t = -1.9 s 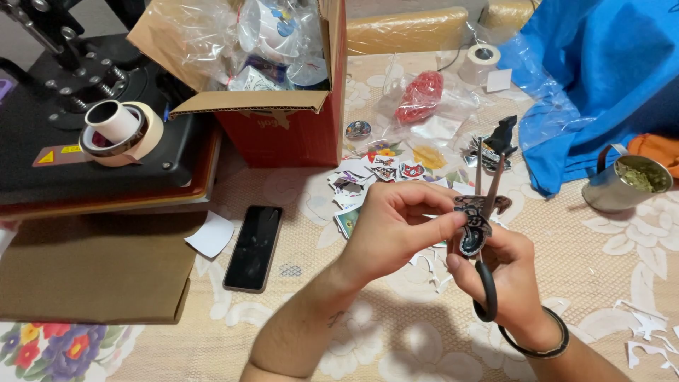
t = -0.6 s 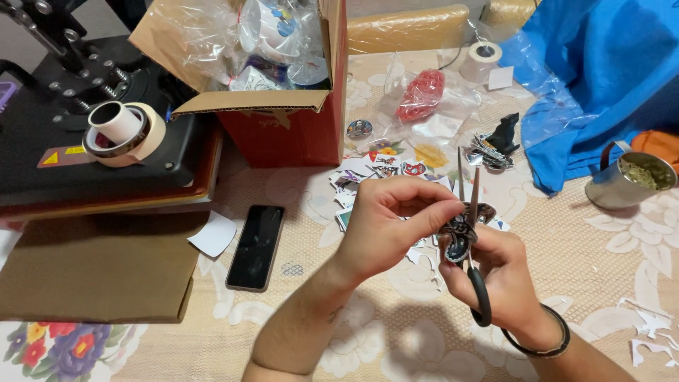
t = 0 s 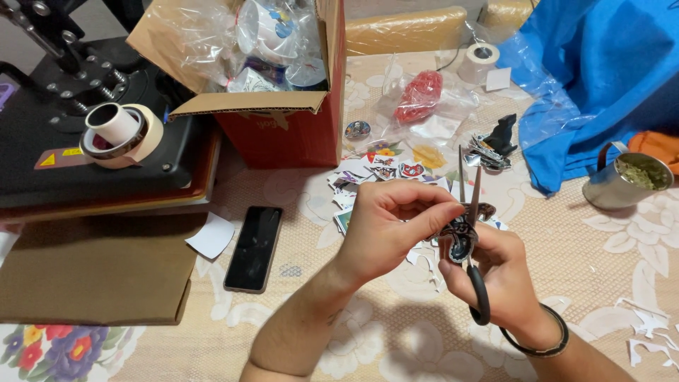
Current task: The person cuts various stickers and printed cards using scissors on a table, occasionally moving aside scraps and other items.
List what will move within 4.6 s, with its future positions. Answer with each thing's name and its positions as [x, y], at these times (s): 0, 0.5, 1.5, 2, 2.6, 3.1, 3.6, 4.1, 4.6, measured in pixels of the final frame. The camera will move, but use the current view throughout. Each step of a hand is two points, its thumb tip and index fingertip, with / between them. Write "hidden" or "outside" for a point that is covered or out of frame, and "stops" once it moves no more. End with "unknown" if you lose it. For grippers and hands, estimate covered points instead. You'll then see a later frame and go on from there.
black-handled scissors: [471, 239] [480, 237] [485, 242] [484, 237] [559, 206] [541, 203] [491, 204] [471, 232] [474, 221]
dark die-cut sticker: [463, 228] [479, 226] [487, 224] [488, 222] [488, 218] [487, 215] [486, 224] [470, 218] [475, 221]
left hand: [458, 209]/[458, 210] [466, 219]/[462, 222] [480, 236]/[456, 249] [478, 235]/[457, 246] [469, 227]/[465, 221] [469, 218]/[469, 212] [465, 218]/[464, 211] [454, 211]/[454, 222] [457, 215]/[456, 206]
right hand: [441, 261]/[452, 263] [446, 258]/[466, 265] [449, 262]/[453, 239] [449, 260]/[453, 254] [494, 231]/[523, 236] [490, 223]/[510, 235] [448, 223]/[463, 219] [427, 261]/[438, 258] [436, 239]/[453, 237]

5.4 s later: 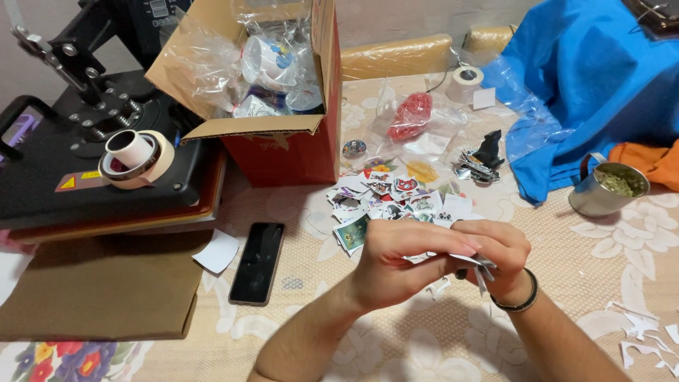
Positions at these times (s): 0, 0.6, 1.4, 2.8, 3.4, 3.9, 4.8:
black-handled scissors: [477, 271] [481, 277] [482, 276] [550, 213] [525, 208] [497, 213] [510, 206]
dark die-cut sticker: [474, 261] [482, 264] [482, 261] [459, 218] [461, 206] [453, 208] [455, 201]
left hand: [469, 263]/[472, 256] [475, 264]/[476, 257] [473, 262]/[475, 254] [444, 216]/[441, 222] [457, 223]/[455, 216] [438, 205]/[442, 202] [424, 223]/[429, 226]
right hand: [445, 266]/[457, 247] [448, 266]/[458, 248] [443, 260]/[456, 246] [494, 232]/[514, 232] [479, 214]/[504, 220] [455, 223]/[477, 226] [467, 211]/[490, 215]

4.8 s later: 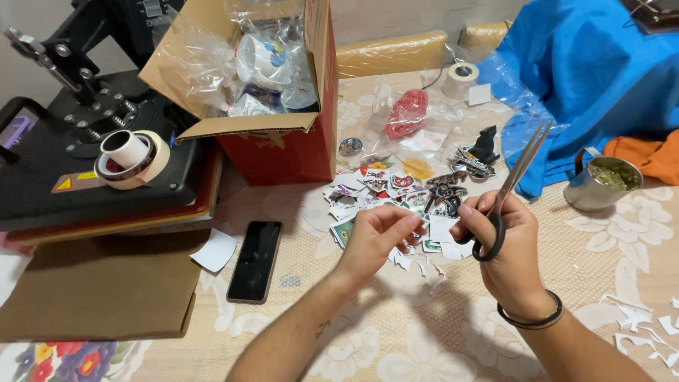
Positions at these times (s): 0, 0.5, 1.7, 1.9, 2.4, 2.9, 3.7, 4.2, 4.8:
black-handled scissors: [501, 199] [502, 201] [429, 243] [424, 251] [420, 260] [518, 130] [527, 129] [513, 151] [491, 212]
dark die-cut sticker: [447, 195] [449, 195] [400, 248] [396, 259] [393, 269] [402, 237] [472, 172] [469, 165] [469, 165]
green saint picture card: [343, 231] [343, 231] [343, 231] [343, 231] [343, 231] [343, 231] [343, 231] [343, 231] [355, 204]
small black figurine: [483, 145] [483, 145] [483, 145] [483, 145] [483, 145] [482, 146] [499, 141] [478, 154] [474, 147]
left hand: [417, 217]/[422, 221] [390, 257]/[390, 266] [389, 258]/[390, 257] [392, 262]/[392, 259] [390, 275]/[392, 267] [388, 237]/[396, 232] [456, 168]/[455, 162] [420, 199]/[422, 196] [357, 240]/[361, 233]
right hand: [459, 205]/[481, 209] [459, 207]/[477, 212] [408, 259]/[419, 258] [401, 266]/[412, 264] [406, 274]/[416, 278] [481, 143]/[499, 144] [494, 139]/[515, 134] [476, 169]/[501, 154] [496, 229]/[500, 208]

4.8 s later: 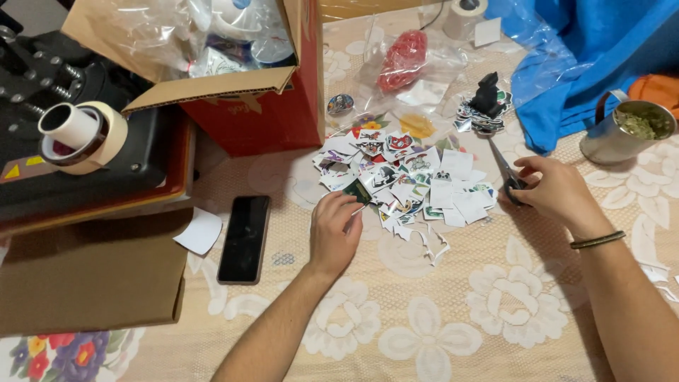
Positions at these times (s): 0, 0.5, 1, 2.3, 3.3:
black-handled scissors: [509, 175] [519, 187] stops
metal mate cup with herbs: [626, 132] [626, 132] [632, 141] [489, 341] [502, 335]
right hand: [511, 192]/[517, 167] [605, 154]/outside [611, 130]/[662, 121] outside/[513, 327] outside/[512, 317]

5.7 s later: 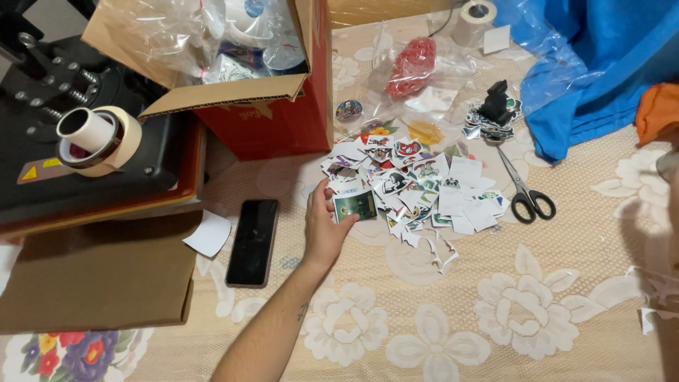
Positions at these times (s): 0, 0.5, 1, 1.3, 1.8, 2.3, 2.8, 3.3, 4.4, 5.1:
black-handled scissors: [523, 191] [518, 186] [530, 208] [482, 192] [540, 176] [469, 249] stops
green saint picture card: [354, 206] [340, 194] [359, 198] [401, 188] [433, 181] [418, 188] [428, 192] stops
left hand: [356, 220]/[326, 182] [336, 198]/[335, 192] [361, 194]/[360, 199] [407, 187]/[404, 180] [456, 192]/[459, 166] [445, 193]/[441, 227] [452, 199]/[441, 223] stops

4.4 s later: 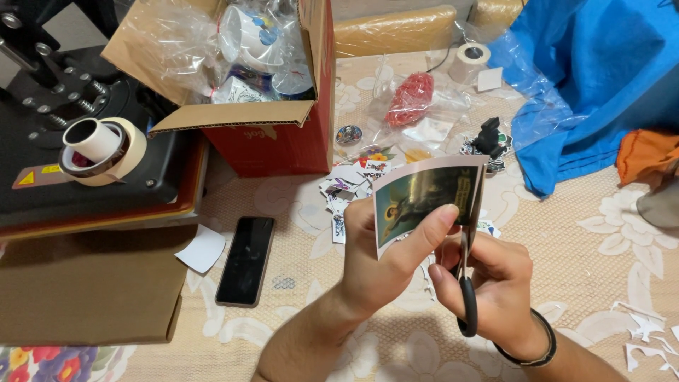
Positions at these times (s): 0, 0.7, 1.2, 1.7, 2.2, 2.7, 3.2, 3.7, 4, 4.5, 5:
black-handled scissors: [466, 246] [466, 244] [466, 242] [467, 242] [466, 241] [470, 253] [475, 290] [534, 197] [514, 185] [453, 223] [455, 223]
green saint picture card: [428, 202] [427, 202] [427, 201] [428, 201] [426, 200] [427, 212] [435, 254] [441, 194] [436, 174] [420, 167] [423, 170]
left hand: [449, 210]/[437, 233] [450, 211]/[438, 231] [450, 210]/[436, 233] [451, 209]/[437, 230] [451, 208]/[438, 226] [455, 219]/[444, 228] [463, 266]/[470, 249] [445, 206]/[447, 209] [441, 179]/[442, 184] [424, 172]/[422, 178] [428, 175]/[420, 187]
right hand: [431, 265]/[443, 264] [434, 263]/[439, 260] [433, 263]/[444, 266] [433, 262]/[445, 267] [433, 260]/[448, 267] [439, 267]/[453, 276] [435, 294]/[468, 308] [472, 216]/[500, 222] [460, 206]/[485, 212] [419, 249]/[439, 249] [422, 249]/[439, 247]

